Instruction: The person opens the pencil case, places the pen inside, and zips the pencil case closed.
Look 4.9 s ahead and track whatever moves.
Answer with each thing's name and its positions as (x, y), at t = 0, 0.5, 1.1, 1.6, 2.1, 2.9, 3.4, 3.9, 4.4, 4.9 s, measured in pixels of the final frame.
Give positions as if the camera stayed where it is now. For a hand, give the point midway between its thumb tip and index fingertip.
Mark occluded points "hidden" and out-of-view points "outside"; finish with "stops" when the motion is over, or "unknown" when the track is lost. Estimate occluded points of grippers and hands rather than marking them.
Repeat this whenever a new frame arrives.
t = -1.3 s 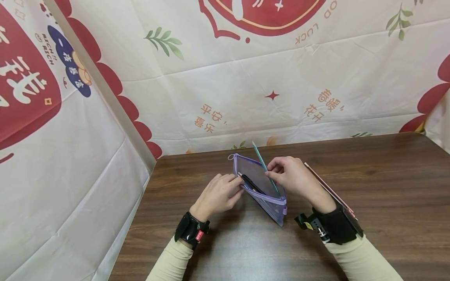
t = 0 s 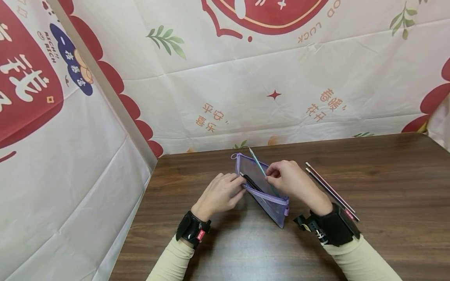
right hand: (273, 178) (275, 177) (300, 170) (326, 171) (333, 178) (332, 189) (330, 191) unknown

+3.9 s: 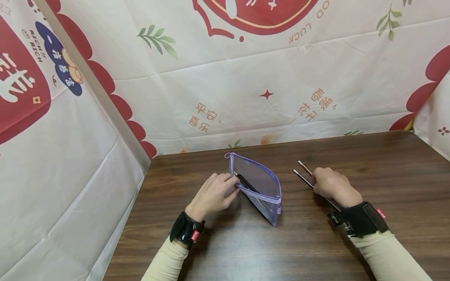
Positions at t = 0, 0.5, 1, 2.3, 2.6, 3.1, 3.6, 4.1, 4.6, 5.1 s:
dark blue pencil: (321, 192) (319, 192) (316, 189) (309, 173) (303, 166) (296, 162) (295, 157) (295, 153) (296, 151) (287, 150)

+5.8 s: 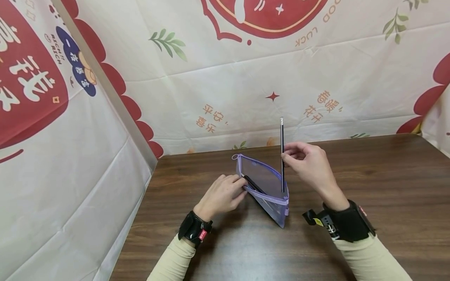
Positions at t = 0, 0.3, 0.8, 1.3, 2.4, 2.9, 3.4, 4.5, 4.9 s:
dark blue pencil: (283, 155) (278, 160) (274, 163) (272, 165) (267, 171) (263, 174) hidden hidden hidden
right hand: (290, 152) (285, 156) (281, 160) (280, 164) (275, 171) (274, 173) (276, 172) (300, 166) (312, 168)

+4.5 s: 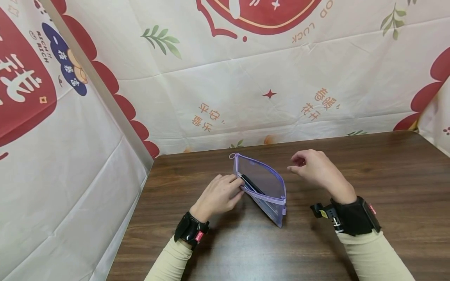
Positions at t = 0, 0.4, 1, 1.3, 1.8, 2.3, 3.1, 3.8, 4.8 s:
red pencil: (325, 186) (325, 186) (325, 186) (324, 185) (324, 185) (322, 185) (320, 185) (318, 183) (313, 172)
right hand: (297, 166) (309, 167) (319, 175) (321, 180) (324, 182) unknown

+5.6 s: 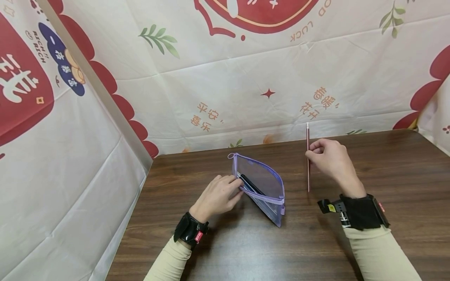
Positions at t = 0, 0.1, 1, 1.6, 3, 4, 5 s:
red pencil: (308, 157) (307, 156) (307, 150) (303, 146) (289, 148) (269, 165) (262, 171)
right hand: (316, 152) (316, 152) (314, 146) (310, 143) (296, 146) (275, 163) (269, 171)

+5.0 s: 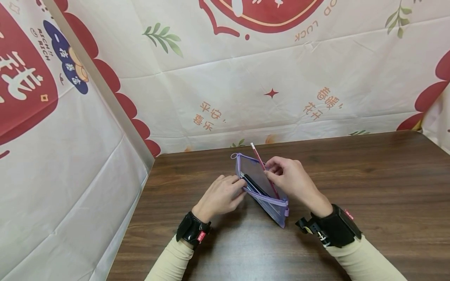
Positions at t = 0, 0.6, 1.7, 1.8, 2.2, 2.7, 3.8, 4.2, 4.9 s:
purple mesh pencil case: (264, 188) (263, 188) (264, 188) (264, 188) (264, 188) (264, 188) (265, 187) (268, 185) (273, 185)
red pencil: (265, 171) (256, 177) hidden hidden hidden hidden hidden hidden hidden
left hand: (253, 190) (252, 191) (254, 190) (254, 190) (254, 190) (254, 191) (254, 183) (249, 183) (247, 171)
right hand: (272, 172) (271, 174) (278, 177) (279, 178) (282, 180) (285, 192) (291, 204) (295, 201) (310, 197)

